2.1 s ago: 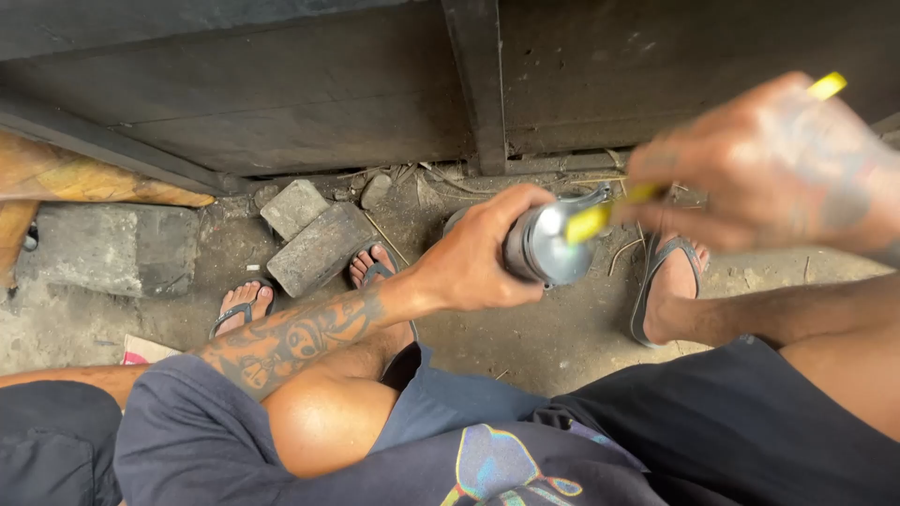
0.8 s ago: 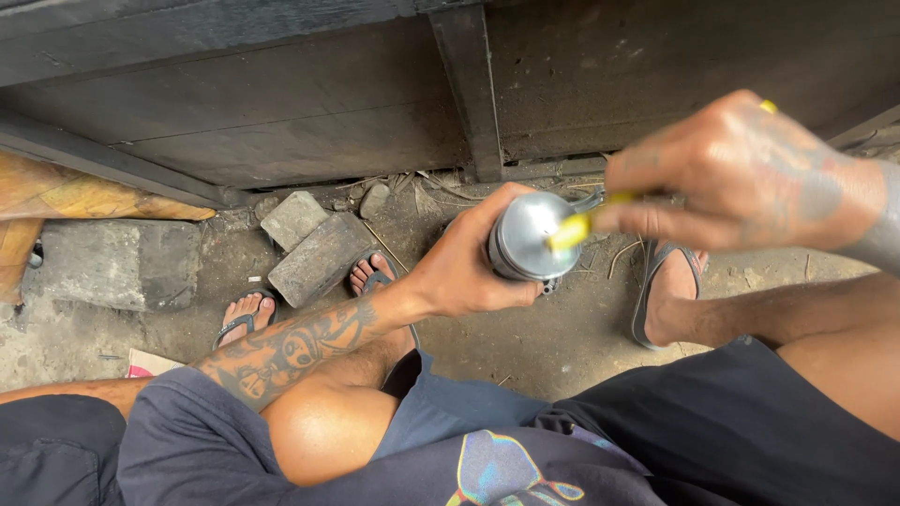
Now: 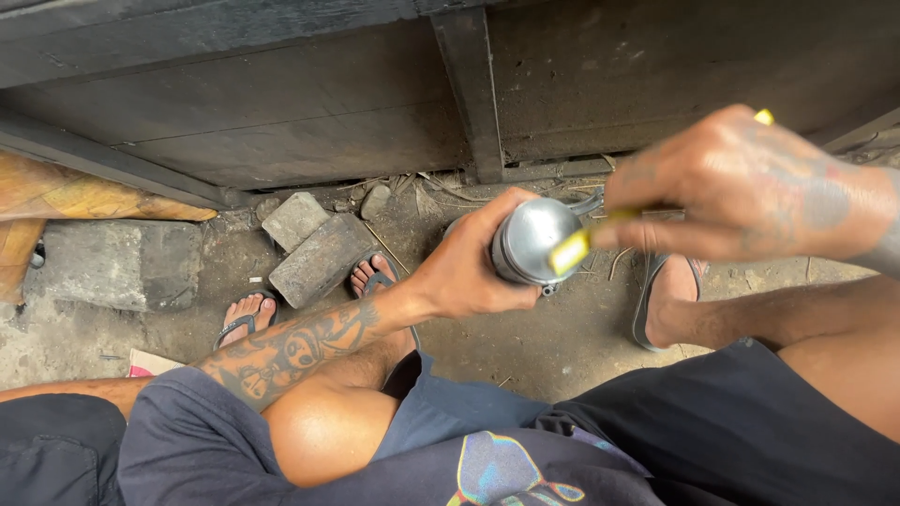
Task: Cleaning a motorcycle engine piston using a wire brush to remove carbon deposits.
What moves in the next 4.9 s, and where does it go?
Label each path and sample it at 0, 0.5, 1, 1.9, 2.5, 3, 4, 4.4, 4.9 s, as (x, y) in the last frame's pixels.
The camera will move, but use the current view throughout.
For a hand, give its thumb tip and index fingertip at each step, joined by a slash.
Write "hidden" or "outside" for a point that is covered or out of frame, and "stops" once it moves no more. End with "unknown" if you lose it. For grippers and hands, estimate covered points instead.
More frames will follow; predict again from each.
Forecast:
silver engine piston: (537, 242) (539, 247) (528, 254) (520, 230) (521, 238) (523, 243) (523, 241) (514, 230) (547, 252)
yellow-handled wire brush: (647, 201) (712, 120) (706, 281) (643, 276) (630, 263) (635, 268) (628, 263) (629, 264) (623, 258)
left hand: (533, 295)/(552, 217) (542, 282)/(547, 200) (523, 286)/(532, 197) (519, 277)/(523, 194) (516, 288)/(524, 209) (518, 293)/(529, 215) (521, 295)/(538, 219) (515, 287)/(531, 205) (538, 305)/(557, 229)
right hand: (612, 246)/(629, 231) (673, 133)/(684, 125) (641, 315)/(637, 228) (644, 284)/(566, 227) (623, 304)/(558, 210) (629, 288)/(568, 207) (638, 274)/(564, 216) (634, 266)/(564, 221) (637, 258)/(559, 201)

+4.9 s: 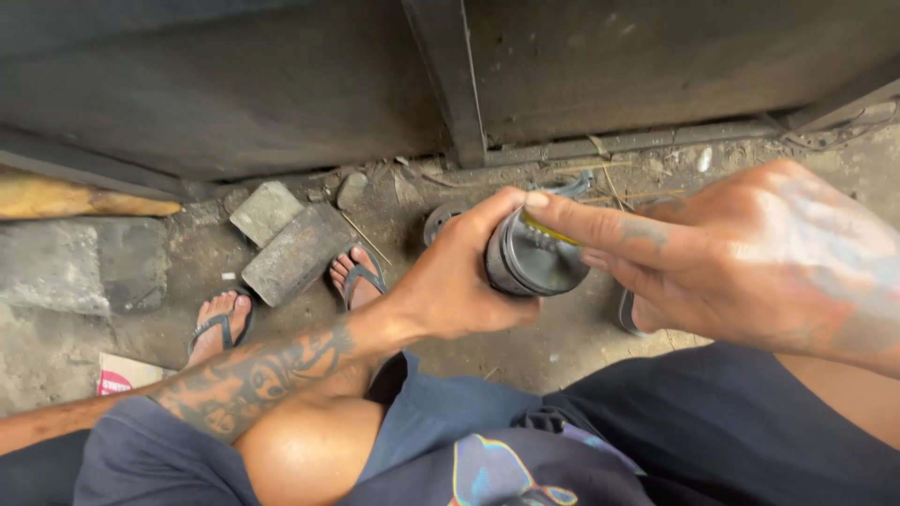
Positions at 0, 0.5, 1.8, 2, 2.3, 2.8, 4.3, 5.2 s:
silver engine piston: (536, 252) (507, 234) (513, 209) (521, 206) (545, 233) (564, 258) (537, 235) (504, 213)
yellow-handled wire brush: (616, 259) (616, 268) (711, 116) (694, 126) (689, 111) (674, 148) (682, 170) (714, 161)
left hand: (527, 306)/(546, 226) (508, 294)/(524, 207) (518, 278)/(532, 190) (522, 282)/(549, 181) (534, 287)/(566, 215) (558, 317)/(586, 236) (543, 276)/(555, 234) (500, 250)/(527, 196)
right hand: (630, 258)/(549, 200) (624, 289)/(546, 224) (673, 138)/(681, 60) (661, 155)/(661, 101) (652, 165)/(643, 142) (649, 195)/(638, 175) (657, 227)/(617, 217) (668, 226)/(648, 206)

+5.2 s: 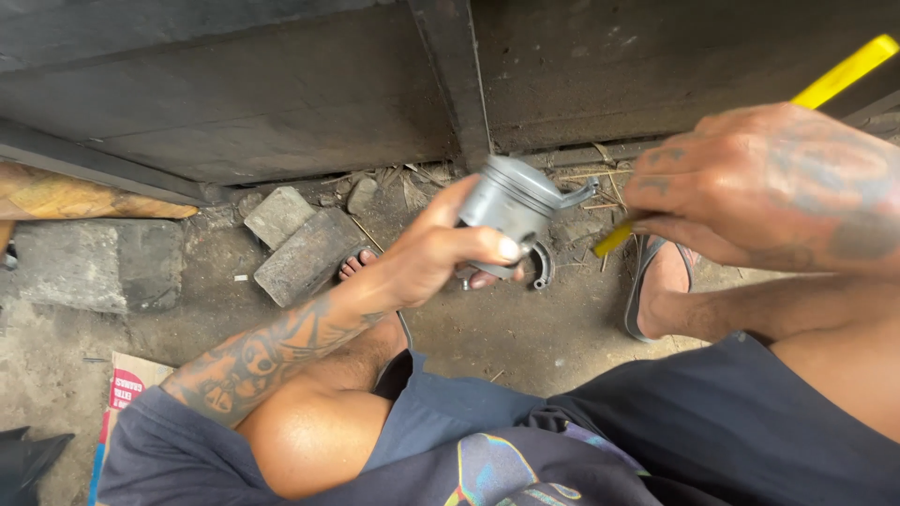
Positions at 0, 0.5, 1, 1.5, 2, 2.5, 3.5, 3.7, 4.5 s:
silver engine piston: (506, 214) (489, 205) (516, 207) (523, 222) (526, 223) (526, 226) (525, 223) stops
yellow-handled wire brush: (717, 162) (682, 147) (645, 117) (636, 134) (650, 118) (655, 113) (664, 105) (655, 116) (671, 110)
left hand: (501, 250)/(530, 197) (472, 253)/(510, 188) (513, 269)/(496, 137) (530, 286)/(512, 159) (532, 285)/(517, 165) (532, 280)/(518, 168) (533, 272)/(516, 165) (538, 276)/(521, 169) (531, 270)/(515, 163)
right hand: (672, 227)/(652, 207) (652, 167)/(631, 139) (615, 158)/(610, 147) (611, 189)/(602, 174) (617, 171)/(610, 153) (617, 169)/(607, 150) (615, 167)/(610, 149) (619, 175)/(599, 157) (620, 166)/(616, 147)

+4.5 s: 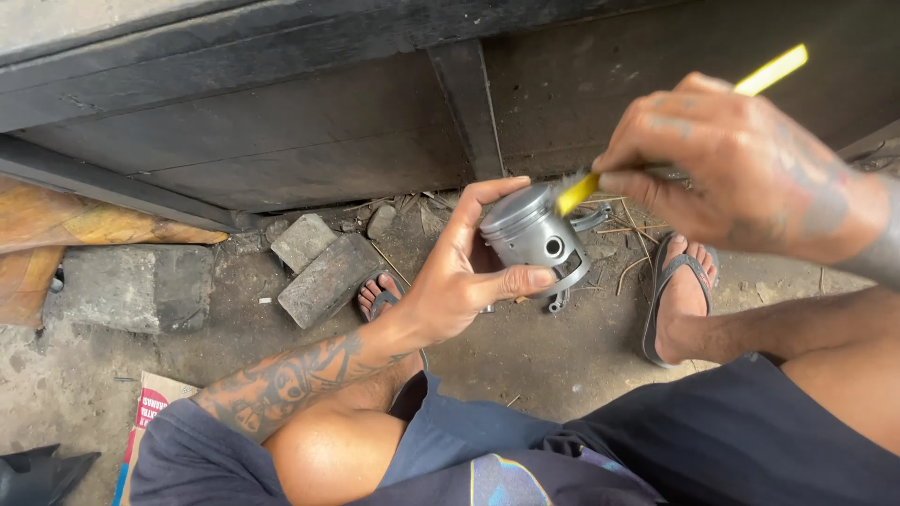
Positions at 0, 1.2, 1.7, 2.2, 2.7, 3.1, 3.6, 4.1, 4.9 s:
silver engine piston: (533, 239) (531, 242) (452, 285) (491, 324) (528, 232) (512, 215) (548, 256) (521, 254) (513, 256)
yellow-handled wire brush: (668, 139) (689, 110) (679, 116) (658, 127) (674, 142) (639, 158) (628, 192) (607, 224) (579, 258)
left hand: (541, 285)/(526, 187) (536, 283)/(528, 191) (415, 311)/(437, 232) (476, 357)/(486, 261) (507, 227)/(542, 204) (490, 207)/(524, 189) (524, 243)/(553, 233) (495, 250)/(514, 221) (484, 247)/(499, 229)
right hand: (623, 190)/(618, 172) (637, 154)/(634, 146) (654, 144)/(645, 111) (641, 156)/(622, 123) (637, 146)/(613, 126) (635, 157)/(615, 140) (613, 197)/(619, 180) (601, 235)/(573, 232) (577, 265)/(550, 255)

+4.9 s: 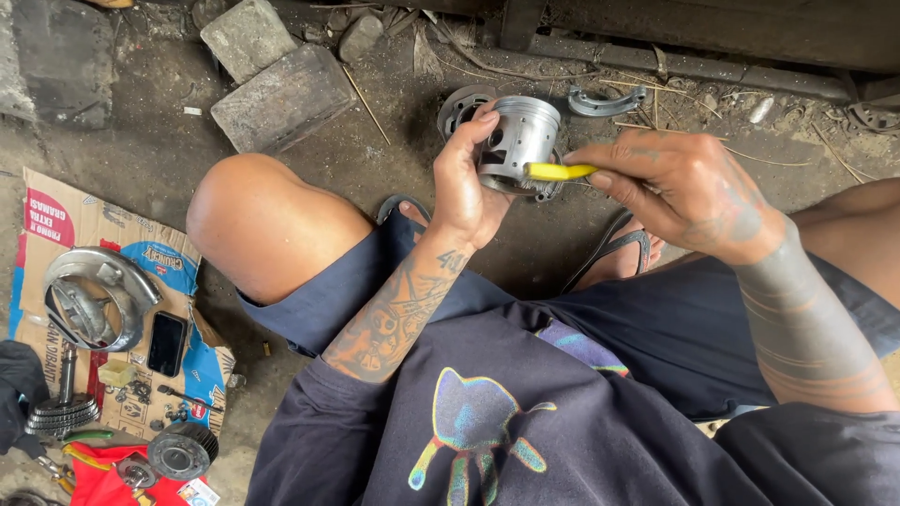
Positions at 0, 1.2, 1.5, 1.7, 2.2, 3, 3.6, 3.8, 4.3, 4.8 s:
silver engine piston: (517, 145) (494, 122) (490, 124) (489, 126) (488, 123) (487, 126) (486, 123) (487, 129) (483, 124) (487, 132)
yellow-handled wire brush: (607, 171) (560, 187) (564, 186) (557, 191) (559, 186) (563, 179) (560, 177) (574, 195) (548, 190) (547, 199)
left hand: (484, 125)/(508, 102) (486, 148)/(450, 87) (477, 151)/(447, 91) (482, 152)/(446, 91) (479, 154)/(443, 91) (476, 158)/(442, 93) (468, 155)/(444, 88) (462, 151)/(449, 90) (460, 154)/(444, 82) (463, 158)/(451, 92)
right hand: (601, 179)/(573, 159) (578, 209)/(543, 173) (575, 203)/(542, 170) (567, 210)/(530, 177) (567, 191)/(531, 156) (587, 191)/(546, 152) (583, 191)/(544, 149) (571, 205)/(543, 183) (569, 207)/(527, 165) (552, 215)/(518, 183)

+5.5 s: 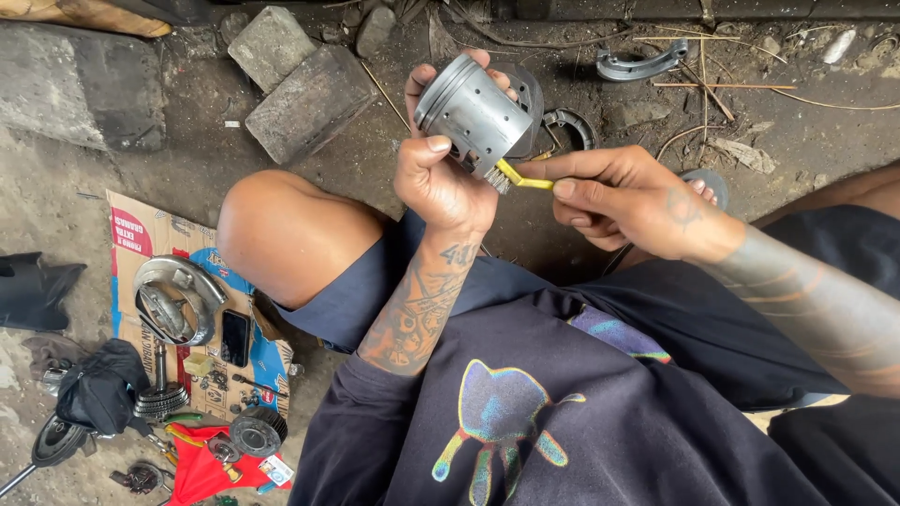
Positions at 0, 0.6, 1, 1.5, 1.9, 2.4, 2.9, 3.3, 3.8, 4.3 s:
yellow-handled wire brush: (565, 187) (563, 164) (556, 164) (558, 155) (562, 156) (559, 150) (559, 167) (557, 151) (551, 159) (561, 165)
left hand: (440, 143)/(432, 70) (457, 137)/(439, 62) (452, 132)/(438, 82) (464, 134)/(445, 78) (463, 132)/(448, 80) (466, 133)/(451, 82) (457, 128)/(445, 79) (460, 133)/(450, 82) (462, 132)/(450, 76) (451, 126)/(458, 74)
right hand: (562, 195)/(520, 170) (578, 181)/(540, 152) (564, 169)/(528, 156) (569, 161)/(531, 151) (566, 156)/(534, 152) (572, 152)/(544, 150) (560, 168)/(530, 169) (565, 148)/(535, 145) (560, 158)/(526, 154) (546, 175)/(524, 161)

